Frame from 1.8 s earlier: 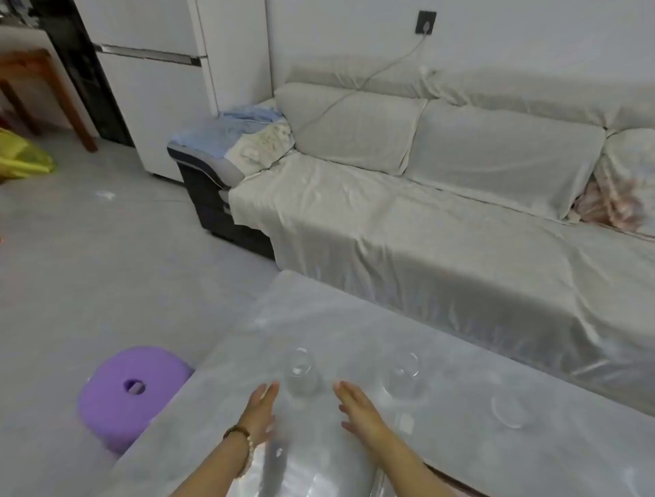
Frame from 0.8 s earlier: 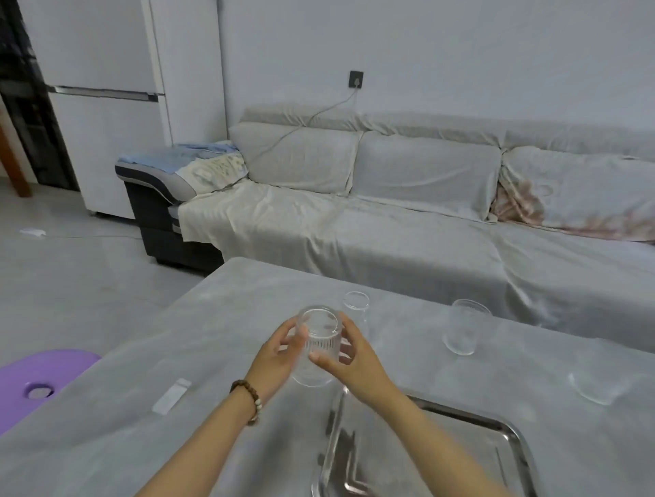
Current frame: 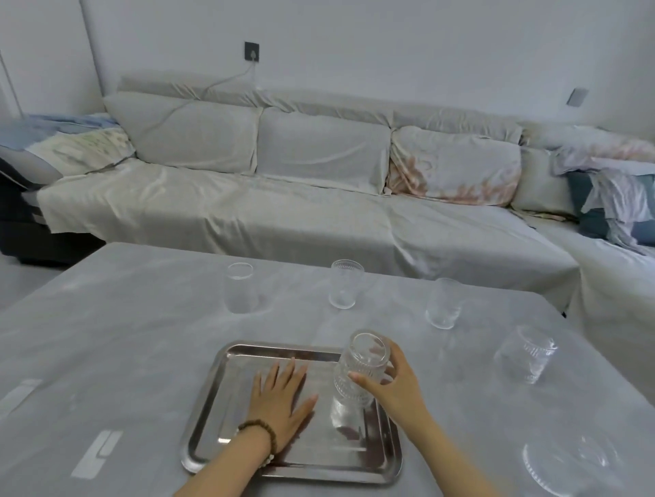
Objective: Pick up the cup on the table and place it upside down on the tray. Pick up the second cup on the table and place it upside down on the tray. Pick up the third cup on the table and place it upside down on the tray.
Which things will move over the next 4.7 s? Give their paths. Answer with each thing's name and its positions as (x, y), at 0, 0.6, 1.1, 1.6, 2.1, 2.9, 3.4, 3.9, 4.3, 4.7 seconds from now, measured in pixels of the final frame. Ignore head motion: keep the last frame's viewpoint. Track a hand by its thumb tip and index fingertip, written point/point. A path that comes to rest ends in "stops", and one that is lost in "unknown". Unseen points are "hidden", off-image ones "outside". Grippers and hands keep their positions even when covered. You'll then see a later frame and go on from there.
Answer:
clear ribbed glass cup: (241, 287) (241, 287) (241, 287) (241, 288) (242, 276) (367, 413) (363, 419) stops
left hand: (315, 391)/(303, 357) (309, 389)/(301, 360) (202, 300)/(200, 291) (231, 272)/(236, 267) (232, 261)/(239, 250) (369, 407)/(362, 372) (369, 422)/(359, 383) (305, 301)/(307, 304) (326, 263)/(324, 274) (325, 265)/(339, 275)
right hand: (348, 379)/(368, 338) (342, 379)/(364, 339) (273, 288)/(295, 260) (242, 276)/(248, 267) (245, 267)/(253, 249) (378, 426)/(386, 377) (370, 434)/(382, 386) (394, 306)/(392, 306) (362, 260)/(362, 279) (361, 263)/(344, 274)

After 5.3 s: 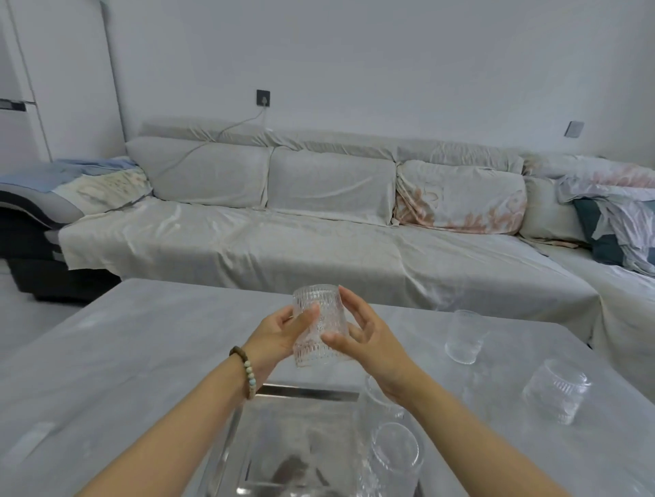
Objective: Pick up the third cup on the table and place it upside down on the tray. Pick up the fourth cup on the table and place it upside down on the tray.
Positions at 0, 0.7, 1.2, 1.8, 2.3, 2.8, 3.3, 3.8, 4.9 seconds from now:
clear ribbed glass cup: (319, 325) (323, 402) (335, 403) stops
clear ribbed glass cup: (466, 337) (466, 337) (466, 337) (466, 337) (466, 337) (466, 337) (454, 317) (351, 357) (331, 465)
left hand: (322, 308)/(325, 309) (343, 410)/(321, 364) (350, 412)/(335, 365) (345, 380)/(321, 341) (430, 307)/(415, 305) (455, 319)/(454, 340) (453, 300)/(451, 310) (362, 343)/(359, 341) (351, 477)/(326, 414)
right hand: (318, 338)/(332, 288) (370, 420)/(370, 377) (370, 421)/(368, 379) (394, 400)/(391, 368) (490, 327)/(497, 328) (479, 332)/(472, 326) (478, 317)/(473, 314) (367, 387)/(378, 366) (380, 464)/(373, 423)

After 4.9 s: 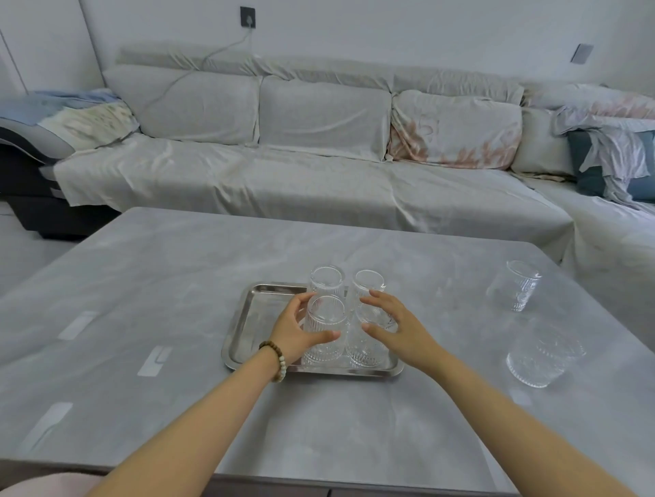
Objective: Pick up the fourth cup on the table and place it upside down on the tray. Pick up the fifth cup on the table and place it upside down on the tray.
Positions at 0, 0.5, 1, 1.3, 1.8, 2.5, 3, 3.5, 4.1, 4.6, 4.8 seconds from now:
clear ribbed glass cup: (513, 285) (513, 285) (513, 285) (513, 285) (513, 285) (493, 242) (349, 227) (270, 266) (280, 288) stops
left hand: (339, 335)/(320, 296) (339, 333)/(321, 294) (356, 252)/(341, 228) (445, 253)/(429, 236) (527, 287)/(503, 264) (513, 246)/(487, 220) (368, 231)/(348, 201) (285, 265)/(268, 240) (294, 287)/(278, 264) (299, 291)/(283, 266) (298, 292)/(283, 266)
right hand: (362, 324)/(357, 299) (362, 327)/(358, 298) (427, 289)/(426, 260) (523, 272)/(532, 252) (534, 279)/(531, 275) (520, 233)/(512, 226) (373, 214)/(367, 208) (310, 288)/(314, 266) (311, 299)/(315, 273) stops

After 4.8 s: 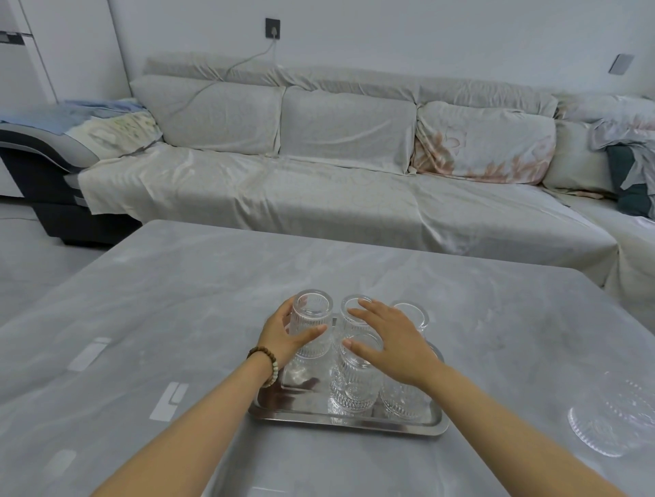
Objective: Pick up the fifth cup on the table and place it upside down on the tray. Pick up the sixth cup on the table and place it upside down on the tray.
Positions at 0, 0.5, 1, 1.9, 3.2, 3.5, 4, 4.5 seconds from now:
clear ribbed glass cup: (611, 416) (611, 416) (611, 416) (600, 404) (300, 356) (309, 369) stops
left hand: (328, 327)/(311, 296) (334, 296)/(312, 266) (553, 362)/(518, 319) (648, 408)/(590, 358) (268, 338)/(282, 331) (293, 340)/(298, 325) (295, 342)/(297, 325) (328, 390)/(291, 314)
right hand: (345, 340)/(348, 305) (377, 333)/(376, 300) (641, 375)/(639, 340) outside/(637, 386) (290, 358)/(303, 311) (292, 370)/(304, 323) (294, 369)/(303, 323) (402, 370)/(438, 297)

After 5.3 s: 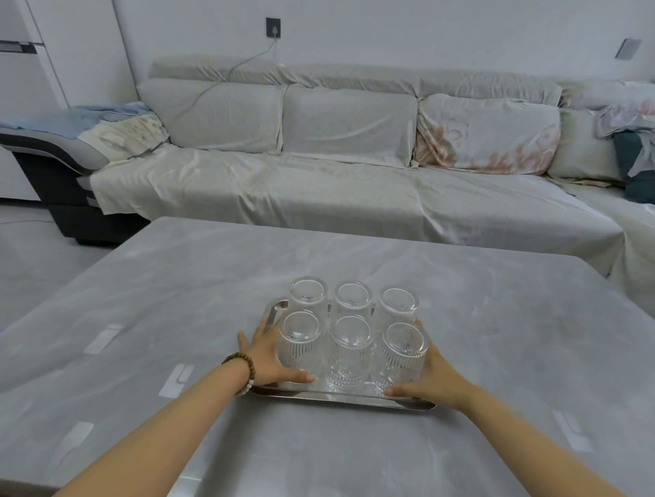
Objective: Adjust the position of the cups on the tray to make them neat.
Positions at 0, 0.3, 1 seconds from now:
left hand: (314, 378)/(291, 305) (312, 377)/(288, 308) (323, 383)/(332, 294)
right hand: (382, 395)/(406, 314) (376, 393)/(401, 308) (395, 389)/(384, 309)

